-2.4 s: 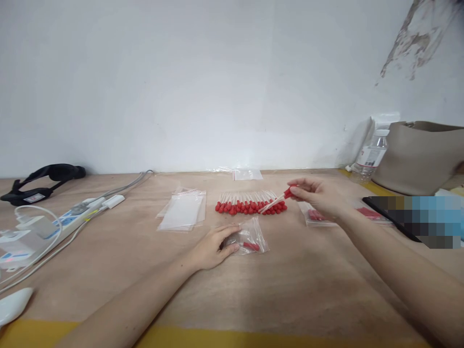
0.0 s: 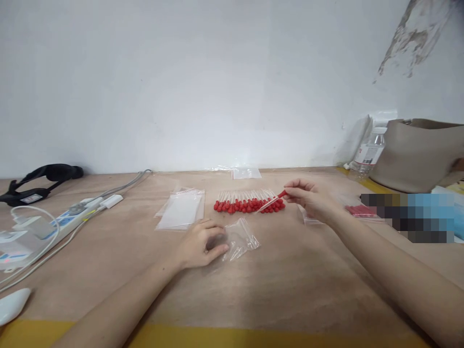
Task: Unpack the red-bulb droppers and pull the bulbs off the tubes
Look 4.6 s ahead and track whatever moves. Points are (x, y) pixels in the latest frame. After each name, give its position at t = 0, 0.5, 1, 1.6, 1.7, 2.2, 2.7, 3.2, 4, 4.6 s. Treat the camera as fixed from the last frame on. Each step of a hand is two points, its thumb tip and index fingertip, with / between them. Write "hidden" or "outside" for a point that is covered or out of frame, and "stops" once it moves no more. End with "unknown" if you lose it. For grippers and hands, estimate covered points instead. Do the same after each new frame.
clear zip bag: (236, 240) (229, 251) (228, 251) (215, 256) (208, 249) (161, 215) (162, 220) stops
clear zip bag: (312, 215) (312, 215) (312, 215) (310, 220) (312, 231) (266, 252) (262, 250) (261, 242) (256, 239) (258, 244)
red-bulb droppers: (275, 200) (244, 199) hidden hidden hidden hidden hidden hidden hidden hidden
left hand: (228, 247)/(231, 235) (241, 264)/(256, 248) (238, 252)/(249, 241) (224, 245)/(220, 229) (217, 236)/(214, 229) (170, 201)/(166, 196) (245, 244)/(236, 227) (245, 244)/(235, 225) (243, 235)/(234, 218) (242, 239)/(232, 213)
right hand: (285, 189)/(287, 189) (241, 194)/(235, 193) (259, 197)/(256, 197) (300, 216)/(310, 222) (299, 222)/(315, 233) (280, 269)/(265, 259) (272, 250)/(263, 233) (269, 244)/(263, 230) (249, 233)/(241, 236) (244, 234)/(232, 233)

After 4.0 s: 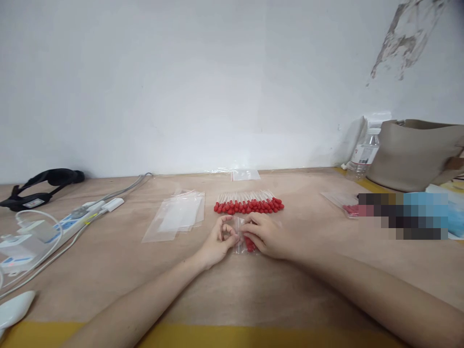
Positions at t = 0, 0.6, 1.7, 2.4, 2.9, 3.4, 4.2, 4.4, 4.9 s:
left hand: (243, 236)/(234, 219) (242, 240)/(232, 214) (234, 236)/(230, 225) (230, 236)/(241, 235) (245, 246)/(250, 235) (244, 244)/(248, 238) (246, 242)/(254, 234) (252, 253)/(259, 235) (242, 246)/(252, 237)
right hand: (249, 234)/(241, 237) (244, 235)/(232, 234) (243, 233)/(241, 236) (260, 231)/(260, 230) (268, 241)/(264, 230) (269, 241)/(264, 230) (269, 234)/(266, 229) (268, 233)/(264, 229) (268, 238)/(263, 229)

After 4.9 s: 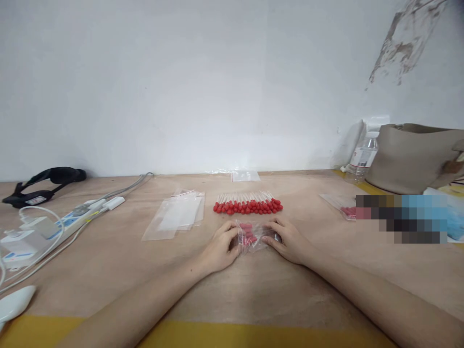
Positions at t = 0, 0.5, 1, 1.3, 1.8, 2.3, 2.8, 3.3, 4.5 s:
bunch of red-bulb droppers: hidden hidden hidden hidden (249, 242) (240, 239) (239, 247) (228, 242) (212, 205)
left hand: (240, 245)/(251, 237) (243, 244)/(250, 236) (245, 246)/(250, 242) (244, 245)/(250, 242) (243, 247)/(247, 246) (237, 241)/(241, 241) (235, 252)/(246, 251) (223, 245)/(228, 242) (211, 204)/(210, 207)

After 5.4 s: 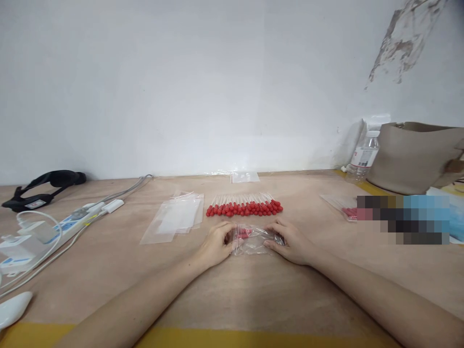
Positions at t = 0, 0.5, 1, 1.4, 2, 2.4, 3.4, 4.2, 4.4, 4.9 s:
clear zip bag: (255, 240) (256, 241) (255, 238) (254, 239) (255, 239) (255, 241) (250, 249) (177, 212) stops
clear zip bag: (345, 208) (345, 208) (345, 208) (345, 208) (345, 208) (345, 208) (339, 204) (271, 201) (241, 247) (246, 253)
red-bulb droppers: (250, 233) (245, 237) (231, 226) (200, 184) (217, 204) hidden hidden hidden hidden hidden
left hand: (242, 239)/(245, 230) (238, 242)/(240, 240) (222, 226)/(223, 223) (197, 191)/(196, 188) (217, 207)/(219, 205) (234, 234)/(241, 223) (230, 243)/(236, 234) (179, 202)/(173, 201) (214, 219)/(217, 217) (246, 266)/(254, 239)
right hand: (268, 242)/(264, 233) (268, 243)/(263, 233) (268, 244)/(264, 234) (268, 244)/(263, 234) (268, 244)/(264, 234) (268, 246)/(262, 235) (345, 210)/(347, 207) (297, 216)/(286, 205) (265, 255)/(249, 249) (265, 235)/(273, 243)

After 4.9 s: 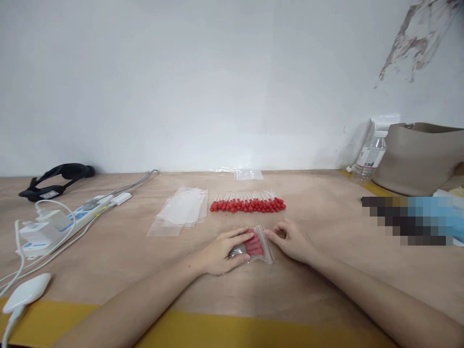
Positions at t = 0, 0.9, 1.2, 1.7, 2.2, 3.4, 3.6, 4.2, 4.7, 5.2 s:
clear zip bag: (249, 246) (252, 245) (253, 246) (254, 246) (252, 245) (247, 236) stops
pair of red-bulb droppers: hidden hidden hidden hidden hidden hidden hidden (253, 234) (264, 232) (306, 191)
left hand: (249, 258)/(256, 234) (262, 237)/(270, 234) (264, 239)/(268, 239) (262, 239)/(267, 238) (261, 239)/(263, 239) (249, 225)/(257, 225) (248, 238)/(253, 222) (246, 242)/(249, 229) stops
right hand: (268, 230)/(275, 238) (260, 241)/(270, 253) (262, 240)/(271, 251) unknown

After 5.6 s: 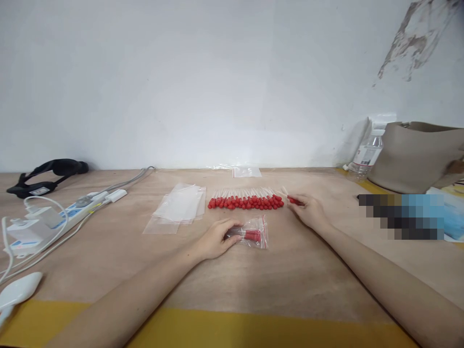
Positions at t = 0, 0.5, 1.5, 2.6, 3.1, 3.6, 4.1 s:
clear zip bag: (246, 233) (247, 233) (249, 233) (248, 234) (243, 231) (235, 235) (233, 236)
bunch of red-bulb droppers: (246, 235) (246, 235) (246, 235) (266, 226) (303, 190) (286, 197) (287, 199)
left hand: (241, 236)/(245, 226) (241, 237)/(245, 227) (243, 239)/(247, 227) (242, 246)/(247, 224) (237, 239)/(247, 231) (245, 254)/(258, 241) (227, 225)/(226, 222)
right hand: (289, 203)/(287, 197) (290, 201)/(288, 195) (259, 240)/(251, 231) (273, 231)/(267, 223) (312, 189)/(309, 187) (284, 198)/(283, 195) (296, 193)/(290, 196)

